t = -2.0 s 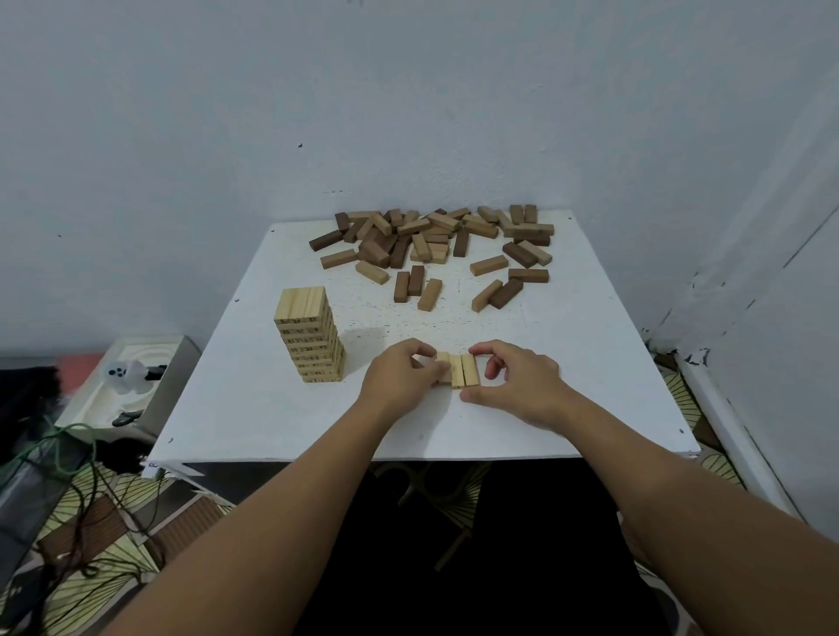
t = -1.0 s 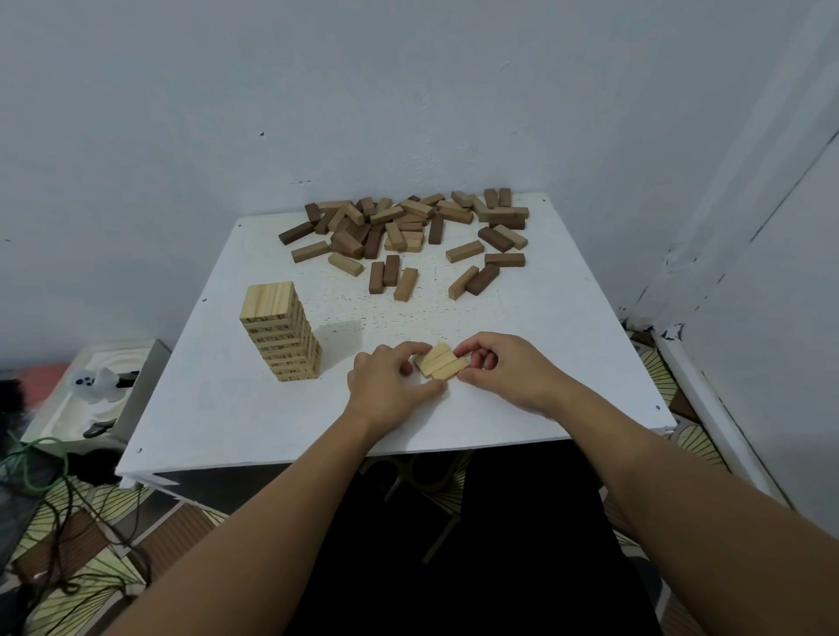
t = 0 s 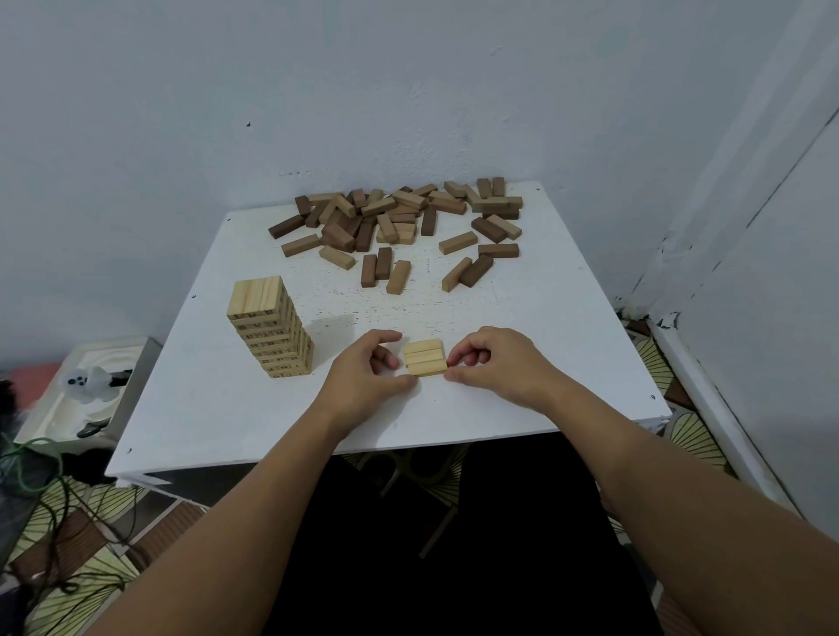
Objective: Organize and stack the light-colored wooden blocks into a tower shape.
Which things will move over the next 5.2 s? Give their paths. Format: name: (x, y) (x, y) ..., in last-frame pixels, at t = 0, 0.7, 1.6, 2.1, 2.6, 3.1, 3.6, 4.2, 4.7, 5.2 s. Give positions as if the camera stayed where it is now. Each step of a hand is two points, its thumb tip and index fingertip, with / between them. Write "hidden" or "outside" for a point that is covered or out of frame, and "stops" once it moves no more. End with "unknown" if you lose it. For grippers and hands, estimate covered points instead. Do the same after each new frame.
light wooden block: (422, 346) (422, 345) (423, 345) (421, 302) (303, 224) (254, 272) stops
light wooden block: (423, 357) (424, 355) (423, 355) (421, 313) (302, 237) (253, 282) stops
light wooden block: (427, 368) (425, 367) (425, 367) (423, 325) (302, 252) (254, 296) stops
left hand: (414, 377)/(401, 335) (413, 380)/(399, 342) (413, 381)/(414, 341) (407, 337)/(410, 298) (284, 258)/(291, 216) (240, 304)/(245, 267) (237, 311)/(242, 274) (224, 318)/(234, 274) (227, 321)/(235, 277) (209, 329)/(222, 268)
right hand: (444, 373)/(450, 365) (443, 373)/(454, 359) (440, 367)/(434, 332) (435, 337)/(423, 295) (321, 263)/(312, 219) (261, 303)/(264, 266) (270, 307)/(266, 268) (269, 308)/(274, 265) (270, 305)/(270, 265) (276, 309)/(285, 259)

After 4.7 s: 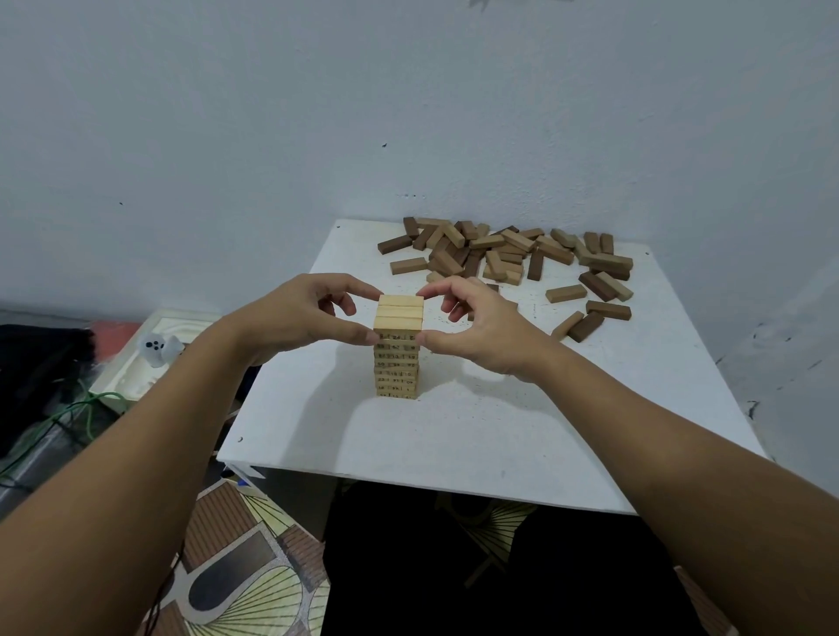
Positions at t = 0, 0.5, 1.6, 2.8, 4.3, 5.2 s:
left hand: (381, 341)/(386, 298) (365, 346)/(370, 286) (339, 279)/(379, 292) (344, 281)/(392, 291) (325, 284)/(363, 280) (307, 302)/(338, 309)
right hand: (418, 332)/(420, 292) (423, 338)/(432, 288) (447, 296)/(424, 287) (435, 293)/(382, 298) (455, 299)/(443, 281) (450, 314)/(440, 306)

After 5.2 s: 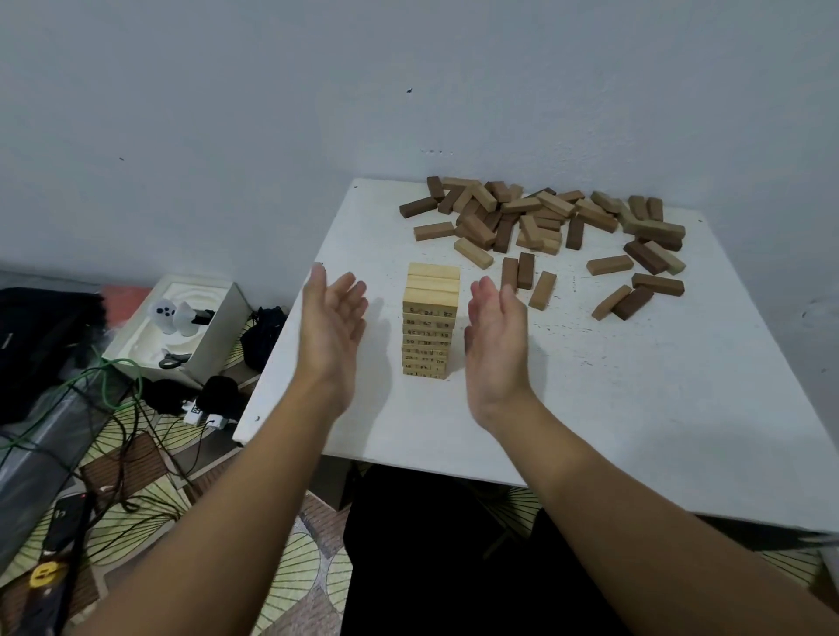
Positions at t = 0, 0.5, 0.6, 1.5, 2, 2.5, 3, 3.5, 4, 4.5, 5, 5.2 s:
left hand: (328, 271)/(361, 279) (368, 267)/(449, 277) (369, 266)/(450, 277) (307, 257)/(375, 262) (345, 220)/(407, 230) (358, 232)/(418, 243) (404, 387)/(403, 311) (417, 379)/(416, 326) (424, 378)/(423, 334) (424, 373)/(430, 335) stops
right hand: (492, 288)/(475, 278) (470, 285)/(409, 283) (470, 285)/(409, 283) (508, 281)/(492, 261) (474, 247)/(455, 227) (476, 256)/(464, 235) (435, 387)/(442, 319) (428, 378)/(437, 332) (425, 373)/(437, 327) stops

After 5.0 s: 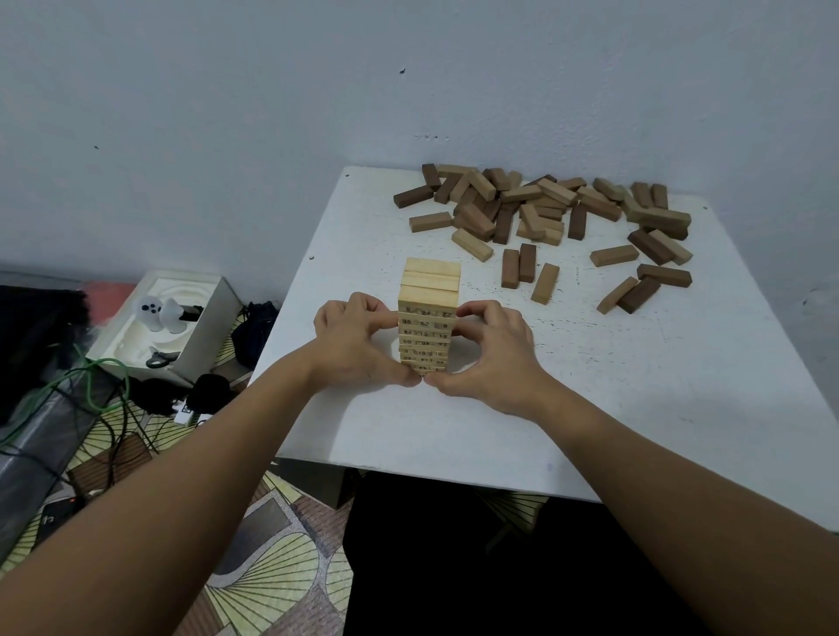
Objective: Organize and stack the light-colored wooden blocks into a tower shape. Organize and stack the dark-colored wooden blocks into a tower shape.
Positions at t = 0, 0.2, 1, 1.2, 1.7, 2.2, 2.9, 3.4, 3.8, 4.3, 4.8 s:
light wooden block: (433, 268) (431, 266) (390, 257) (361, 259) (318, 267) stops
light wooden block: (430, 281) (428, 280) (386, 272) (358, 274) (313, 281) stops
light wooden block: (429, 296) (427, 296) (384, 288) (354, 290) (309, 297) stops
tower of light wooden blocks: (427, 328) (426, 326) (388, 318) (362, 320) (325, 327) stops
brown wooden block: (545, 283) (545, 283) (545, 283) (545, 283) (545, 283) (545, 283) (545, 283) (545, 283) (548, 283) (560, 301) (565, 299)
brown wooden block: (616, 295) (616, 295) (616, 295) (616, 295) (616, 295) (616, 295) (616, 295) (616, 295) (616, 294) (613, 316) (590, 310)
dark brown wooden block: (638, 295) (638, 295) (638, 295) (638, 295) (638, 295) (638, 295) (638, 295) (638, 295) (644, 291) (628, 320) (605, 316)
left hand: (425, 373)/(426, 338) (424, 372)/(429, 336) (388, 365)/(388, 332) (365, 368)/(359, 329) (330, 377)/(333, 328) (326, 384)/(328, 327) (363, 427)/(348, 398) (524, 362)/(515, 321) (559, 323)/(561, 268) (572, 333)/(578, 287) (571, 334)/(585, 299)
right hand: (425, 372)/(435, 324) (423, 371)/(432, 325) (388, 361)/(402, 319) (365, 362)/(381, 318) (333, 370)/(350, 325) (342, 378)/(361, 312) (458, 402)/(476, 337) (590, 380)/(610, 326) (608, 346)/(639, 287) (616, 339)/(623, 302) (612, 344)/(600, 309)

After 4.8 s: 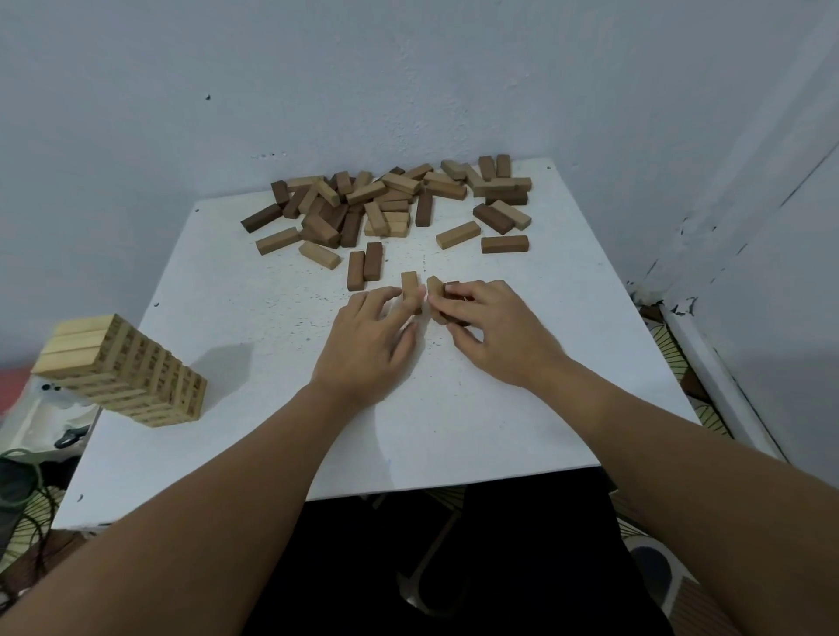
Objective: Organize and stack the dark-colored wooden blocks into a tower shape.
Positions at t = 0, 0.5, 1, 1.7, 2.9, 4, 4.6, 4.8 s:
brown wooden block: (410, 288) (414, 292) (440, 323) (553, 368) stops
brown wooden block: (437, 294) (431, 305) (459, 335) (575, 368) (585, 367) (579, 372) stops
dark brown wooden block: (454, 296) (454, 304) (476, 334) (591, 361) (596, 361) stops
brown wooden block: (505, 244) (505, 244) (505, 244) (505, 244) (505, 244) (505, 244) (473, 266) (449, 269)
left hand: (409, 324)/(417, 287) (418, 328)/(421, 301) (448, 361)/(451, 336) (572, 401)/(547, 323) (583, 390)/(560, 331) (403, 292)/(390, 252) (387, 296)/(379, 277) (383, 292)/(377, 271)
right hand: (452, 324)/(434, 292) (448, 323)/(453, 284) (471, 363)/(478, 322) (594, 402)/(580, 313) (595, 397)/(579, 333) (538, 302)/(529, 268) (482, 268)/(473, 239) (458, 273)/(449, 257)

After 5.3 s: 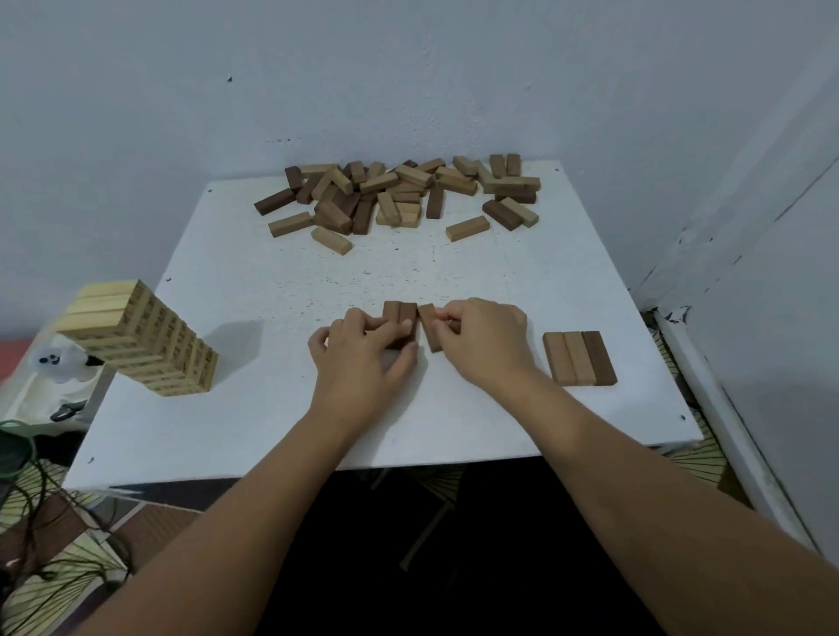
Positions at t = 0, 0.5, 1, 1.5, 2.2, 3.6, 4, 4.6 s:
brown wooden block: (391, 316) (393, 340) (397, 340) (402, 331) (405, 326) (406, 324) (407, 324) (477, 311)
dark brown wooden block: (408, 320) (407, 356) (406, 356) (403, 345) (407, 340) (407, 339) (408, 339) (479, 327)
brown wooden block: (431, 327) (428, 348) (418, 366) (410, 363) (410, 357) (410, 356) (409, 356) (480, 344)
left hand: (414, 341)/(411, 327) (436, 380)/(408, 345) (424, 375)/(397, 331) (403, 373)/(369, 333) (399, 366)/(373, 328) (404, 380)/(371, 305) (400, 369)/(396, 314) (471, 354)/(468, 301)
right hand: (438, 310)/(437, 325) (439, 341)/(436, 315) (442, 343)/(441, 323) (448, 350)/(442, 325) (442, 349)/(437, 331) (436, 369)/(441, 301) (434, 368)/(422, 310) (508, 357)/(492, 296)

